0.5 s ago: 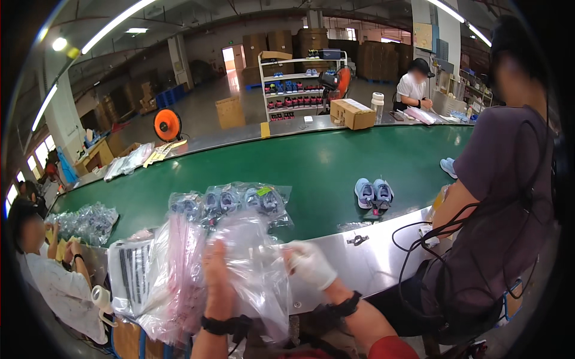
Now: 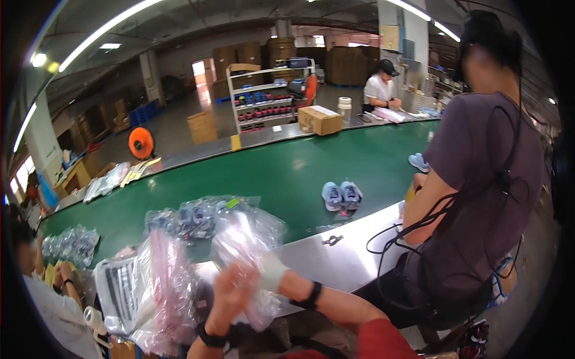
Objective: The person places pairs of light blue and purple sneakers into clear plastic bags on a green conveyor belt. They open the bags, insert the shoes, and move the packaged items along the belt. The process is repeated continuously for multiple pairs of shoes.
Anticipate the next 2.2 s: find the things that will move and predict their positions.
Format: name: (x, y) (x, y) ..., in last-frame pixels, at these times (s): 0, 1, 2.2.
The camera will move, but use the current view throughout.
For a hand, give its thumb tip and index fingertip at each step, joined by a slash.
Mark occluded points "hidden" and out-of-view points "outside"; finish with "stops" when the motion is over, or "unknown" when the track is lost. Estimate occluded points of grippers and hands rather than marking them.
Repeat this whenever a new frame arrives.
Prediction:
clear plastic bag: (249, 253) (252, 254) (257, 241)
pair of light blue and purple sneakers: (341, 196) (341, 196) (249, 250)
left hand: (256, 273)/(256, 270) (219, 234)/(220, 236) (282, 253)/(280, 252)
right hand: (235, 271)/(232, 261) (291, 210)/(286, 208) (251, 280)/(256, 273)

